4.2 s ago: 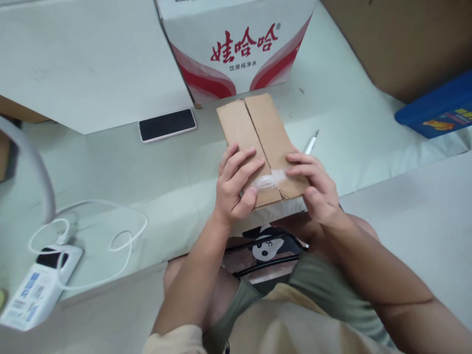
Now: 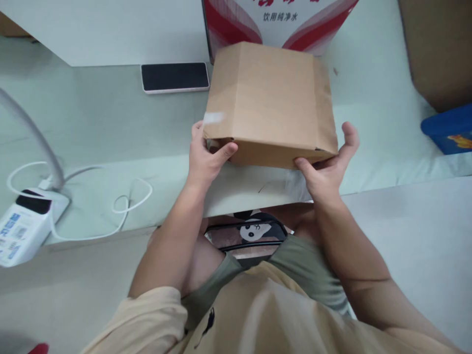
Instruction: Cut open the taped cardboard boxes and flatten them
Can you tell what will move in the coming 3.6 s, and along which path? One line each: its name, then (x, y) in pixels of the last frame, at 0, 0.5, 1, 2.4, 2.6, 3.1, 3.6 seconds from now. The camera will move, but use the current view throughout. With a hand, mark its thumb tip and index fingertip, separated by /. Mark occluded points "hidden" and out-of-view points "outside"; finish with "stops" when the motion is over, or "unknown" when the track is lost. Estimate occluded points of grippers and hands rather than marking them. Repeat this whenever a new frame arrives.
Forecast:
small taped cardboard box: (271, 103) (280, 121) (263, 150) (262, 166) (255, 179) (262, 169) (275, 152)
right hand: (294, 160)/(338, 117) (356, 158)/(339, 143) (351, 149)/(349, 135) (306, 164)/(301, 153) (296, 170)/(288, 158) (311, 157)/(307, 159) (343, 154)/(329, 146)

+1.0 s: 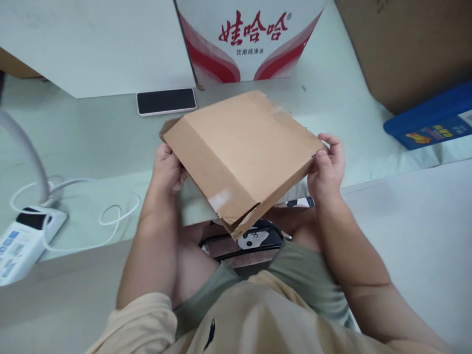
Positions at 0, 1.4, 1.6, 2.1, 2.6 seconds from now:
small taped cardboard box: (243, 157) (246, 172) (240, 184) (245, 174) (254, 158)
left hand: (193, 143)/(191, 143) (190, 143)/(192, 133) (192, 145)/(198, 152) (198, 148)/(183, 139) (192, 143)/(193, 145)
right hand: (316, 151)/(315, 139) (283, 167)/(279, 157) (275, 172)/(269, 163) (284, 160)/(284, 162) (307, 155)/(300, 150)

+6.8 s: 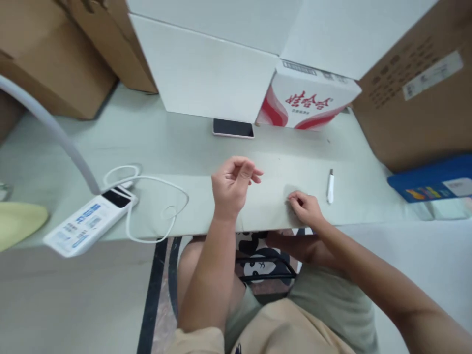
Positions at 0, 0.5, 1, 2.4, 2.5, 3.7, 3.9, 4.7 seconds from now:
brown taped cardboard box: (124, 44) (124, 44) (115, 36) (264, 169) (277, 174) (310, 175) (307, 176) (324, 152)
left hand: (256, 158)/(251, 169) (139, 153)/(149, 185) (138, 165)/(142, 187) (166, 148)/(162, 129) (204, 144)/(206, 126) (292, 169)/(276, 148) (287, 167)/(281, 153) unknown
right hand: (290, 199)/(286, 201) (164, 124)/(155, 121) (104, 62)/(102, 51) (313, 187)/(304, 189) (322, 197)/(319, 206) (358, 194)/(340, 180) (362, 196)/(330, 188) (352, 207)/(333, 176)

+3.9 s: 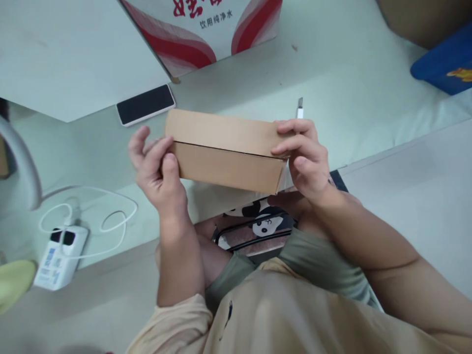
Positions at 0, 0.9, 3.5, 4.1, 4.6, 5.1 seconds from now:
brown taped cardboard box: (227, 149) (232, 100) (214, 147) (206, 150) (200, 122) (213, 123)
white utility knife: (300, 110) (300, 110) (329, 146) (283, 129) (282, 124) (282, 124)
right hand: (295, 161)/(268, 153) (277, 186)/(255, 138) (304, 175)/(296, 153) (263, 166)/(269, 156) (246, 178)/(246, 152) (254, 157)/(262, 136)

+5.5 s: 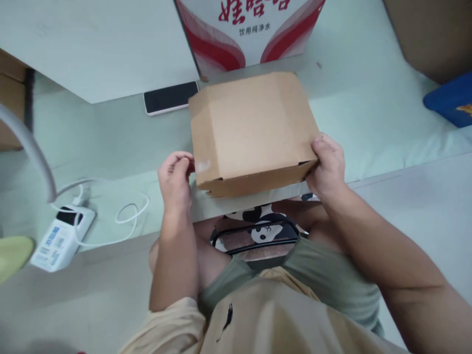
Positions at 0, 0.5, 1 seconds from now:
brown taped cardboard box: (252, 133) (248, 165) (220, 143)
left hand: (189, 157)/(192, 160) (194, 153)/(186, 162) (174, 149)/(180, 155)
right hand: (312, 137)/(307, 150) (341, 137)/(319, 151) (307, 135)/(309, 130)

